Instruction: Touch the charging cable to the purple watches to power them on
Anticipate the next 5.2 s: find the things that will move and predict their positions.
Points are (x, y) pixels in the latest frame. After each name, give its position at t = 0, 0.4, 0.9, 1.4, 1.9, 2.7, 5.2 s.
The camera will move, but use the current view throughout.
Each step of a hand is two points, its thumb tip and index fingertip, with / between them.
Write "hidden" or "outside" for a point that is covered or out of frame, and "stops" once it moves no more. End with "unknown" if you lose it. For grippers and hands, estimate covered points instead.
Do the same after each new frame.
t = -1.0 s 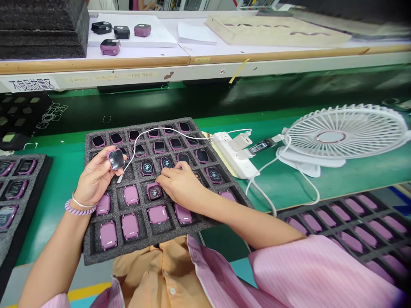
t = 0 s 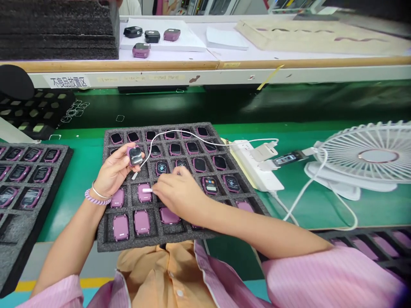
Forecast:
purple smartwatch: (136, 156) (131, 156) (124, 153) (117, 150) (113, 150) (114, 152) hidden
white charging cable: (297, 201) (295, 200) (291, 202) (269, 204) (252, 195) (238, 204) hidden
left hand: (132, 157)/(135, 145) (119, 146)/(132, 144) (111, 141)/(125, 145) (95, 141)/(115, 140) (89, 142)/(112, 141) (93, 141)/(113, 140) unknown
right hand: (158, 186)/(159, 194) (150, 184)/(152, 189) (147, 185)/(149, 190) (142, 182)/(148, 189) (127, 191)/(129, 195) (127, 183)/(130, 189) unknown

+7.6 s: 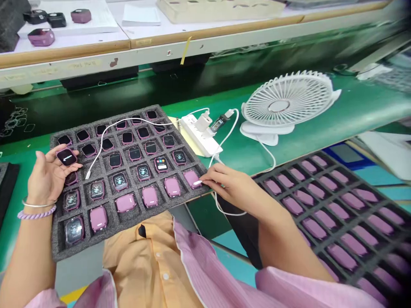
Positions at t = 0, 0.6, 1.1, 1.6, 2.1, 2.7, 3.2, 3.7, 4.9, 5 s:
white charging cable: (218, 208) (224, 207) (221, 205) (221, 197) (217, 155) (214, 154) (214, 152) (204, 168) (202, 171) (192, 167)
purple smartwatch: (150, 196) (150, 196) (150, 196) (150, 196) (150, 196) (150, 196) (150, 196) (155, 202) (152, 199) (152, 199)
right hand: (205, 180)/(200, 183) (199, 167)/(196, 170) (198, 167)/(198, 172) (202, 165)/(199, 170) (186, 184)/(184, 188) (181, 177)/(182, 181) (182, 173)/(185, 179) (164, 195)/(162, 200) (152, 174)/(151, 179) (142, 185)/(139, 191)

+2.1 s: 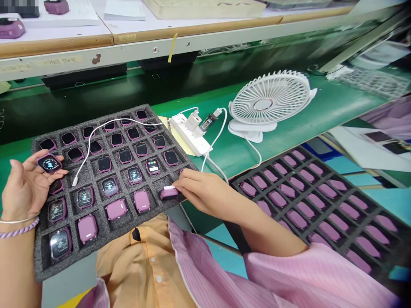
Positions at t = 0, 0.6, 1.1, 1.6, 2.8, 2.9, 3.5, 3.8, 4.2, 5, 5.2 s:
purple smartwatch: (49, 163) (49, 164) (49, 165) (51, 165) (46, 166) (46, 166) (48, 167) (48, 167) (51, 168) (55, 169) (60, 167)
white charging cable: (207, 156) (204, 154) (203, 152) (194, 170) (192, 174) (182, 169) (175, 177) (176, 178) (170, 193) hidden hidden
purple smartwatch: (87, 228) (87, 228) (87, 228) (87, 228) (87, 228) (87, 228) (87, 228) (87, 228) (87, 228) (95, 232) (97, 232)
purple smartwatch: (116, 209) (116, 209) (116, 209) (116, 209) (116, 209) (116, 209) (120, 215) (120, 215) (116, 217) stops
purple smartwatch: (169, 193) (166, 189) (165, 189) (157, 195) stops
left hand: (11, 159)/(48, 153) (13, 158)/(50, 153) (15, 157)/(49, 152) (16, 156)/(51, 154) (8, 155)/(43, 155) (7, 155)/(44, 155) (6, 157)/(47, 156) (6, 157)/(47, 156) (10, 157)/(48, 157) (40, 167)/(52, 157) (51, 171)/(55, 157)
right hand: (178, 187)/(176, 191) (173, 179)/(174, 182) (173, 175)/(176, 181) (155, 199)/(154, 205) (143, 178)/(142, 183) (132, 190)/(130, 196) (124, 200)/(129, 205) (123, 200)/(129, 205) (115, 197)/(123, 204) unknown

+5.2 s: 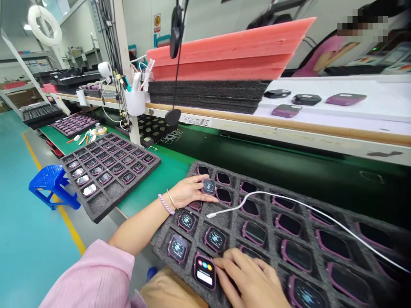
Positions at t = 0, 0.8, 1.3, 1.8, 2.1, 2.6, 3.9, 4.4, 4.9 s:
purple smartwatch: (209, 186) (215, 189) (235, 218) (246, 234) (258, 215) (221, 210) (218, 211) (229, 211) (229, 211)
white charging cable: (302, 204) (302, 204) (302, 204) (302, 204) (322, 206) (303, 205) (319, 208) (373, 232) outside
left hand: (204, 184)/(208, 176) (214, 180)/(220, 178) (235, 226)/(250, 214) (245, 225)/(257, 224) (217, 212)/(212, 206) (215, 184)/(211, 187) (224, 195)/(219, 198) (238, 206)/(230, 212) outside
right hand: (219, 261)/(211, 260) (221, 258)/(216, 266) (278, 258)/(265, 255) (265, 240)/(247, 239) (275, 219)/(265, 223) (236, 206)/(229, 212) (230, 209)/(224, 210) (282, 222)/(266, 216) unknown

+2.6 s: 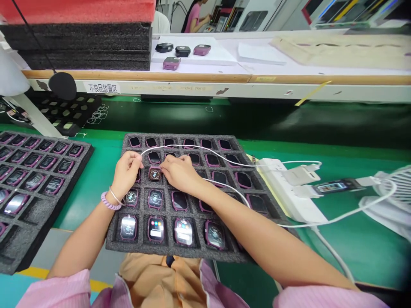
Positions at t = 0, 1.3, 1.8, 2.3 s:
white charging cable: (252, 207) (260, 218) (298, 236) outside
white charging cable: (196, 146) (203, 144) (237, 148) (289, 230)
left hand: (142, 156)/(141, 160) (150, 163)/(149, 167) (157, 171)/(155, 177) outside/(244, 291)
right hand: (163, 166)/(161, 173) (161, 170)/(158, 173) (184, 170)/(175, 169) outside

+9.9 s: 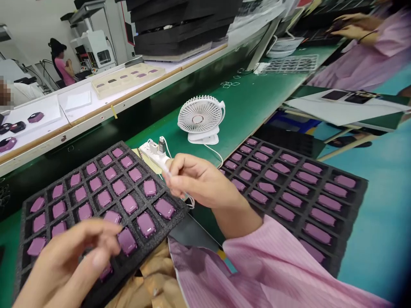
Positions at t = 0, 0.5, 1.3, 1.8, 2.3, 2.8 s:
white charging cable: (189, 202) (220, 208) (170, 181) (121, 152) (123, 156) (109, 153)
white charging cable: (183, 192) (125, 175) (94, 165) (95, 158) (97, 154) (59, 184)
right hand: (170, 182)/(175, 183) (229, 152)/(230, 151) (131, 162)/(137, 163) (119, 152)/(123, 152) (122, 154)/(123, 156) (124, 149)/(123, 153)

